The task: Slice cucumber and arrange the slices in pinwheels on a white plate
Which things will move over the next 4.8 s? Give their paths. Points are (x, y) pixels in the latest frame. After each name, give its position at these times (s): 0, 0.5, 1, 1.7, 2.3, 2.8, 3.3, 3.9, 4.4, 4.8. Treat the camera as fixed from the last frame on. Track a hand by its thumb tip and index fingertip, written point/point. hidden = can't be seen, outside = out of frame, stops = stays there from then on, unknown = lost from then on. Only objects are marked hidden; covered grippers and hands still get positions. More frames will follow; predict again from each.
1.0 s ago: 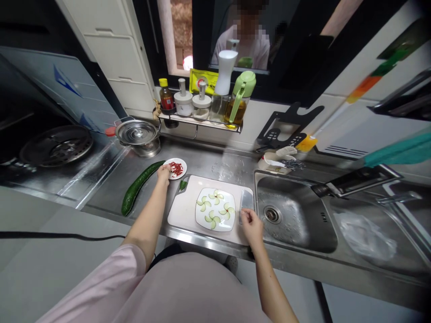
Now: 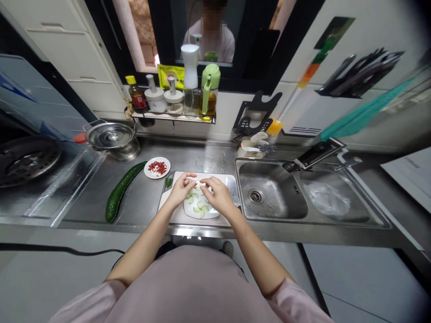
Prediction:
left hand: (197, 181)/(196, 176) (203, 189)/(202, 184) (198, 189)/(197, 184) (197, 206)/(199, 204) (198, 206)/(199, 206) (199, 207)/(199, 206) (199, 206)/(201, 204) (167, 172)/(167, 172) (155, 167)/(156, 167) (156, 166)/(158, 167)
right hand: (202, 186)/(199, 183) (203, 193)/(202, 193) (208, 194)/(207, 196) (202, 207)/(203, 210) (202, 207)/(202, 209) (203, 206)/(203, 207) (206, 204)/(205, 205) (218, 200)/(217, 201) stops

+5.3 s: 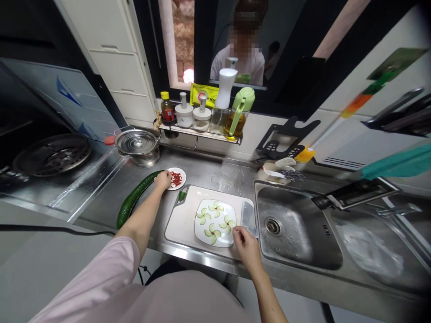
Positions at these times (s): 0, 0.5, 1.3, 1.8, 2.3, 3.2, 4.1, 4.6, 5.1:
left hand: (171, 175)/(171, 176) (176, 174)/(176, 176) (210, 239)/(210, 242) (207, 240)/(207, 242) (202, 237)/(203, 238) (197, 212)/(197, 210) (199, 214)/(200, 209) stops
right hand: (234, 231)/(232, 232) (230, 230)/(228, 231) (213, 242)/(211, 244) (210, 241)/(210, 244) (205, 236)/(205, 239) (204, 214)/(205, 216) stops

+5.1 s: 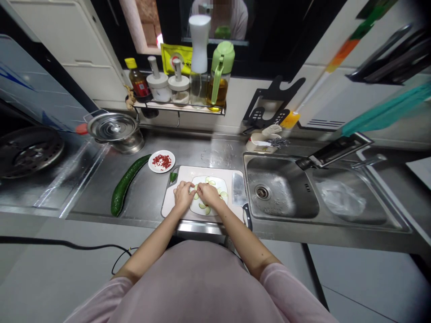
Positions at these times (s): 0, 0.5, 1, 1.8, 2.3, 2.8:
left hand: (194, 190)/(193, 187) (190, 188)/(189, 186) (184, 200)/(180, 196) (194, 208)/(192, 202) (193, 212)/(188, 204) (190, 218)/(183, 207)
right hand: (198, 190)/(198, 191) (204, 185)/(203, 184) (236, 204)/(235, 202) (225, 209)/(226, 206) (232, 210)/(234, 207) (233, 215)/(235, 211)

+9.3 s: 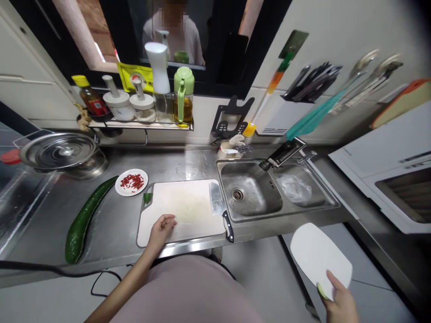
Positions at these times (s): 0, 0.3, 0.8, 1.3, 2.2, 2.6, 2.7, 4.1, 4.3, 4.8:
white square plate: hidden (293, 229) (279, 255) (261, 230) (192, 168) (189, 168) stops
left hand: (175, 219)/(174, 217) (192, 220)/(190, 217) (268, 261)/(270, 247) (245, 231)/(246, 218) (184, 176)/(182, 177) (180, 178)/(178, 177) (179, 179)/(177, 177) (177, 177)/(169, 171) (174, 178)/(166, 173) (170, 212)/(168, 209)

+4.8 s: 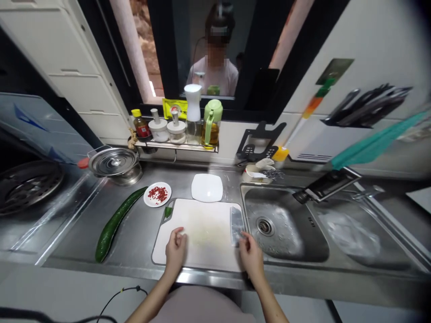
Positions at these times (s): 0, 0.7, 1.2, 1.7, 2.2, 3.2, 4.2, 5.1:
black-handled kitchen knife: (238, 231) (241, 239) (240, 239) (238, 244) (221, 242) (198, 240) (198, 239) (242, 242)
small cucumber piece: (168, 212) (167, 211) (166, 211) (184, 219) (191, 231) (190, 234) (189, 233) hidden
left hand: (185, 232)/(183, 228) (166, 215)/(159, 211) (169, 213)/(164, 209) (184, 222)/(181, 214) (192, 236)/(192, 229) (190, 235)/(192, 233) (189, 235)/(190, 238) (216, 220)/(219, 221)
right hand: (241, 238)/(240, 233) (244, 252)/(248, 246) (244, 251)/(247, 245) (239, 250)/(240, 245) (224, 246)/(225, 249) (207, 251)/(206, 251) (207, 253)/(205, 253) (247, 258)/(246, 248)

